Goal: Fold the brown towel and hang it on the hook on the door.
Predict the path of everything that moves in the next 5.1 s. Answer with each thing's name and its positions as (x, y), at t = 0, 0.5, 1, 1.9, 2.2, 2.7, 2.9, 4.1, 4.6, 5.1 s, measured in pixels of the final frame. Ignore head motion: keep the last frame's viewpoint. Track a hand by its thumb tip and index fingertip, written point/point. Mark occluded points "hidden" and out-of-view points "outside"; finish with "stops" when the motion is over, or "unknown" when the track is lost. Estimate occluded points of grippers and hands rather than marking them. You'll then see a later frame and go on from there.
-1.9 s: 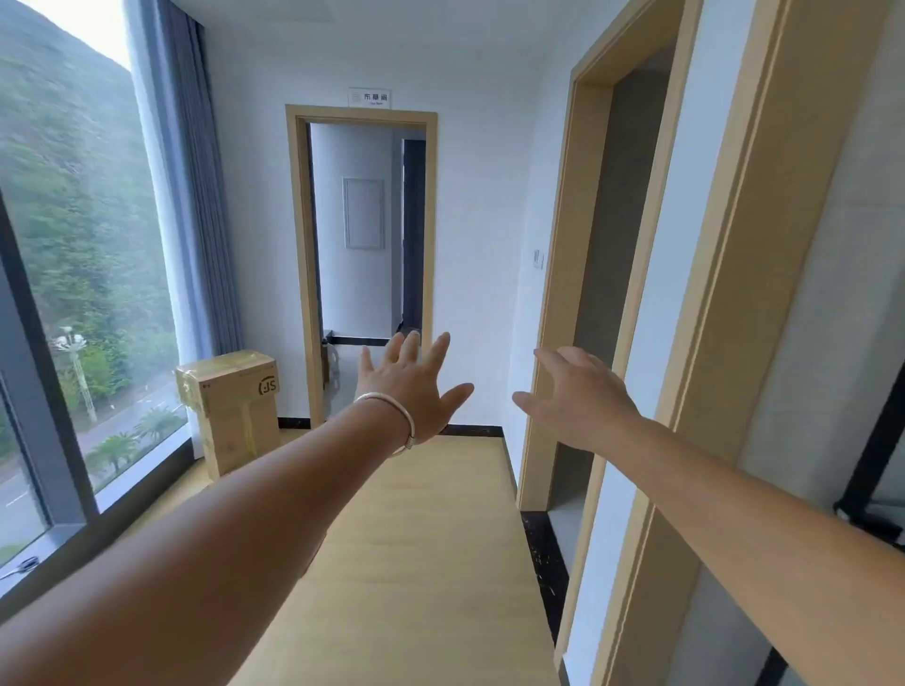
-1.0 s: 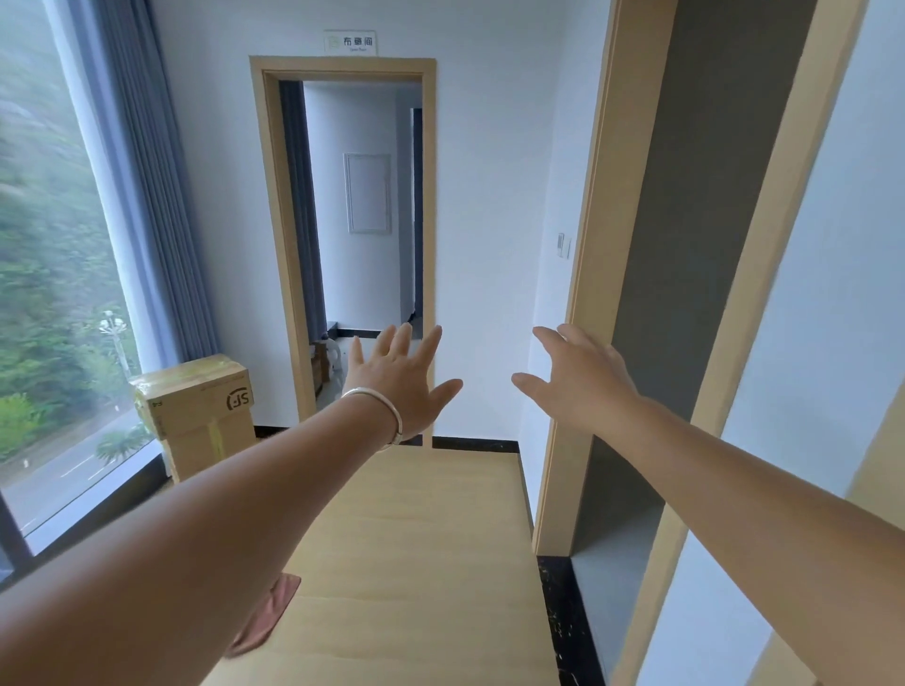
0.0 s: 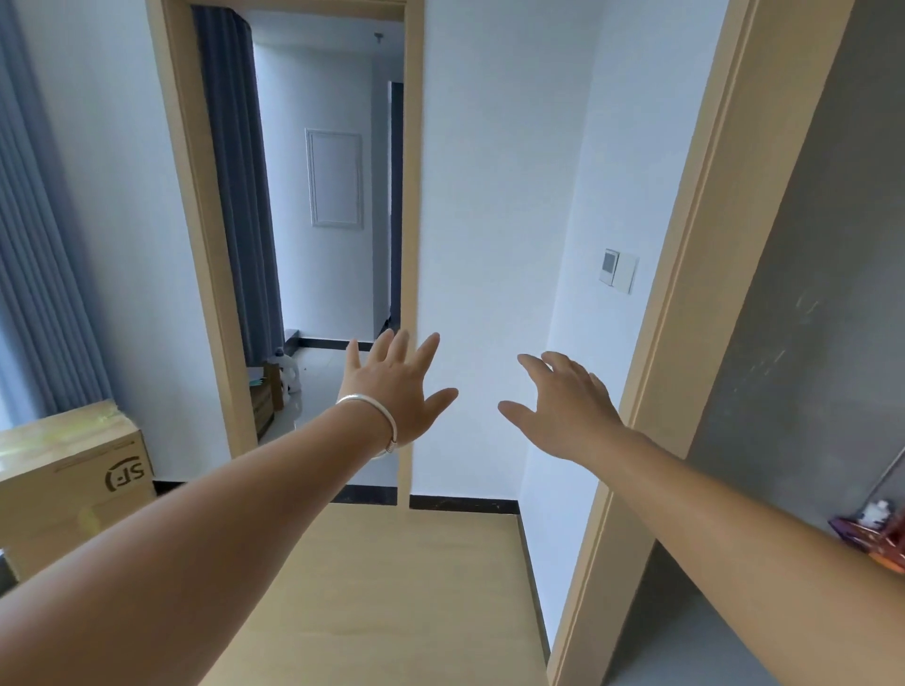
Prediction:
left hand: (454, 383)/(436, 326) (450, 313)/(438, 279) (420, 290)/(410, 265) (114, 346)/(68, 326) (32, 390)/outside (69, 602)/(23, 633) (135, 676)/outside outside outside outside
right hand: (504, 397)/(524, 352) (486, 316)/(497, 292) (441, 287)/(448, 269) (133, 333)/(110, 317) (59, 369)/(22, 355) (95, 547)/(63, 553) (129, 629)/(98, 640) outside outside outside

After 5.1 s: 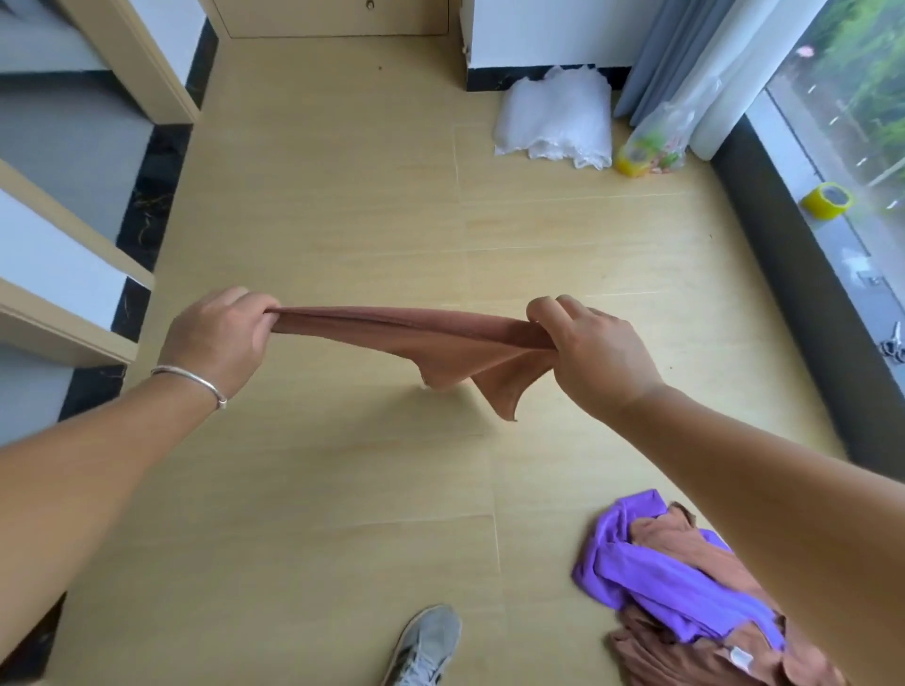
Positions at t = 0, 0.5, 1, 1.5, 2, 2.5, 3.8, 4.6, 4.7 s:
brown towel: (445, 347) (466, 578) (470, 653) (463, 605) (464, 597) (461, 564) (447, 559) hidden hidden
left hand: (266, 315)/(271, 313) outside outside (391, 559)/(390, 557) (422, 566)/(423, 539) (424, 564)/(421, 525) (369, 608)/(380, 580) unknown
right hand: (564, 343)/(542, 325) outside outside (540, 570)/(543, 570) (502, 559)/(495, 538) (478, 565)/(475, 529) (524, 587)/(517, 560) unknown

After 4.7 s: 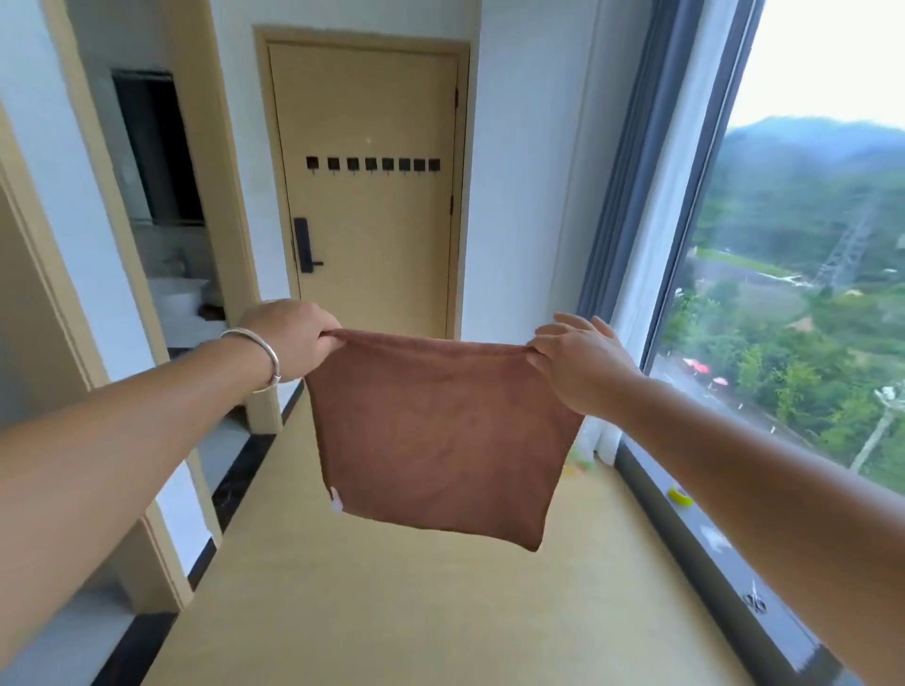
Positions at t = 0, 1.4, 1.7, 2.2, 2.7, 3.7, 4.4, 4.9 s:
brown towel: (441, 433) (427, 331) (404, 283) (412, 264) (399, 243) (337, 225) (326, 208) (312, 197)
left hand: (340, 332)/(319, 359) (353, 241)/(343, 257) (343, 225)/(335, 239) (358, 219)/(354, 228) (351, 214)/(348, 223) (300, 198)/(299, 204) (294, 187)/(293, 192) (284, 177)/(286, 178)
right hand: (530, 350)/(521, 351) (491, 244)/(492, 253) (457, 231)/(460, 239) (444, 219)/(448, 227) (425, 214)/(429, 219) (357, 200)/(359, 204) (343, 187)/(345, 192) (330, 177)/(329, 179)

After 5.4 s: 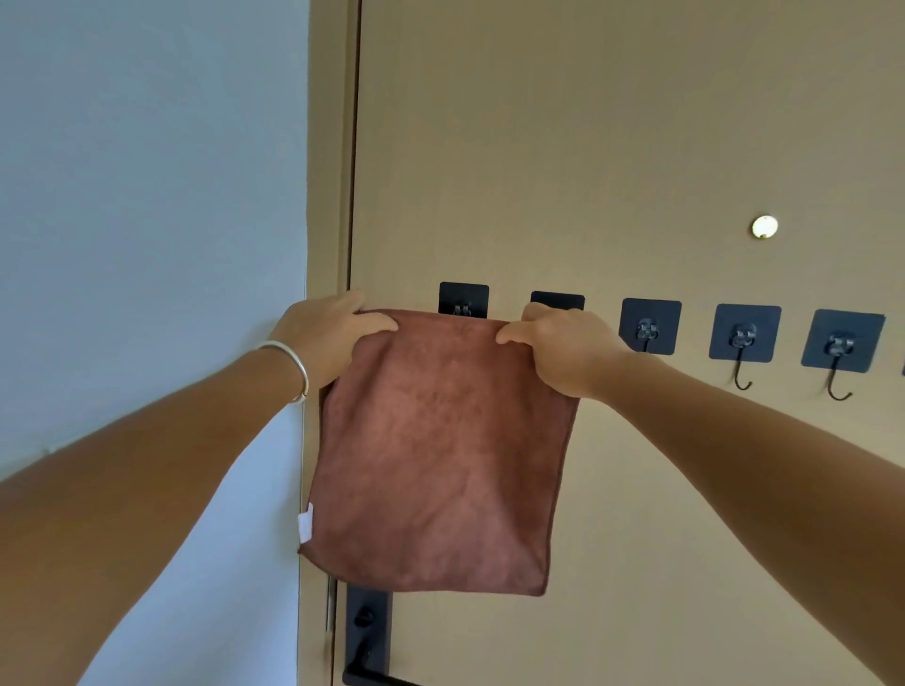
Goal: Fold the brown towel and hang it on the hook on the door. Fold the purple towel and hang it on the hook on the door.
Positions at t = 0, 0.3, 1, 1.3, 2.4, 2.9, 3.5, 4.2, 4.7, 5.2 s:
brown towel: (441, 450) (440, 439) (462, 484) (445, 459) hidden hidden hidden hidden hidden hidden
left hand: (363, 332)/(386, 321) (356, 343)/(412, 321) (414, 419)/(427, 414) (452, 341)/(467, 312) unknown
right hand: (542, 338)/(493, 333) (514, 342)/(485, 332) (486, 410)/(477, 387) (543, 378)/(527, 344) unknown

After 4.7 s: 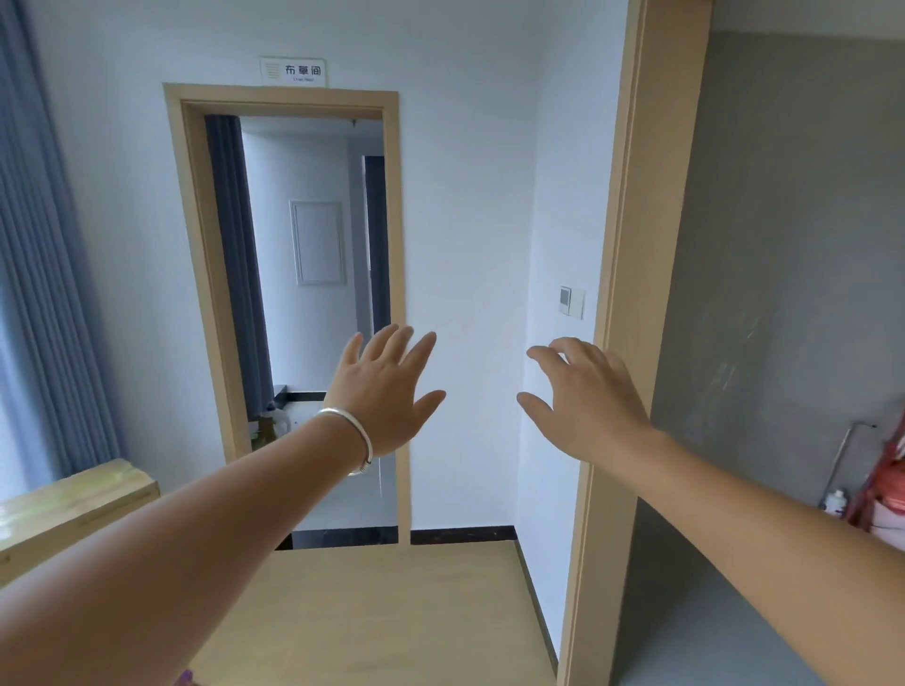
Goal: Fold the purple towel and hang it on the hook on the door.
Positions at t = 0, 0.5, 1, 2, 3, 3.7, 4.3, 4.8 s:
left hand: (443, 385)/(430, 326) (452, 325)/(445, 292) (429, 309)/(423, 286) (294, 326)/(279, 311) (26, 527)/outside outside outside outside
right hand: (523, 390)/(532, 347) (492, 329)/(496, 308) (453, 311)/(458, 293) (314, 322)/(308, 310) (59, 492)/(30, 491) outside outside outside

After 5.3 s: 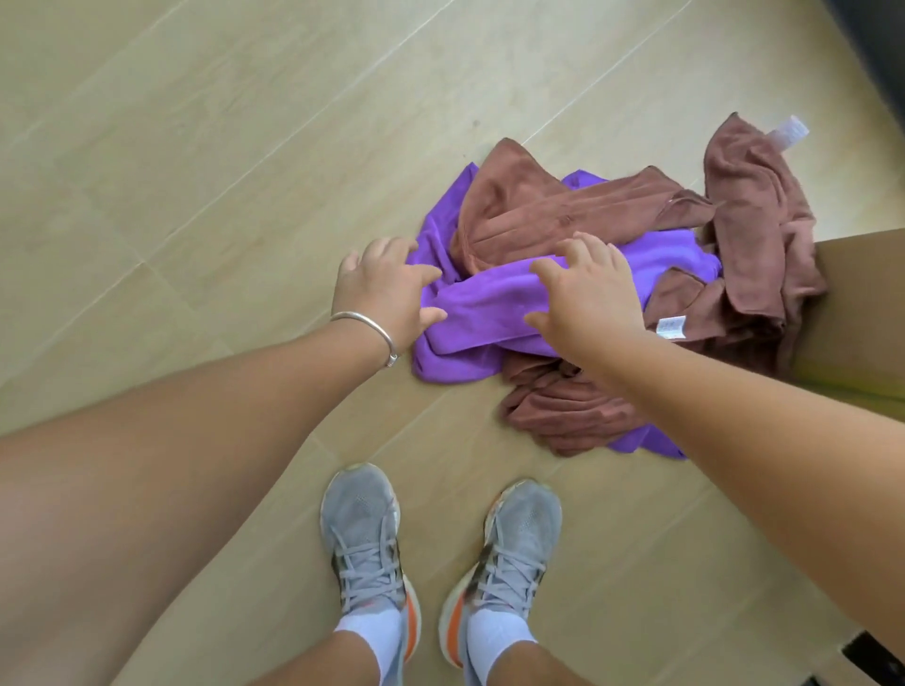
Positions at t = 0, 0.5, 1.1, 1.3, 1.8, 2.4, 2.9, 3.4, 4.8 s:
purple towel: (509, 301) (510, 290) hidden hidden outside (209, 284) (213, 324) (180, 366) outside
left hand: (442, 311)/(436, 269) (379, 315)/(376, 289) unknown
right hand: (528, 312)/(537, 265) (558, 274)/(558, 261) unknown

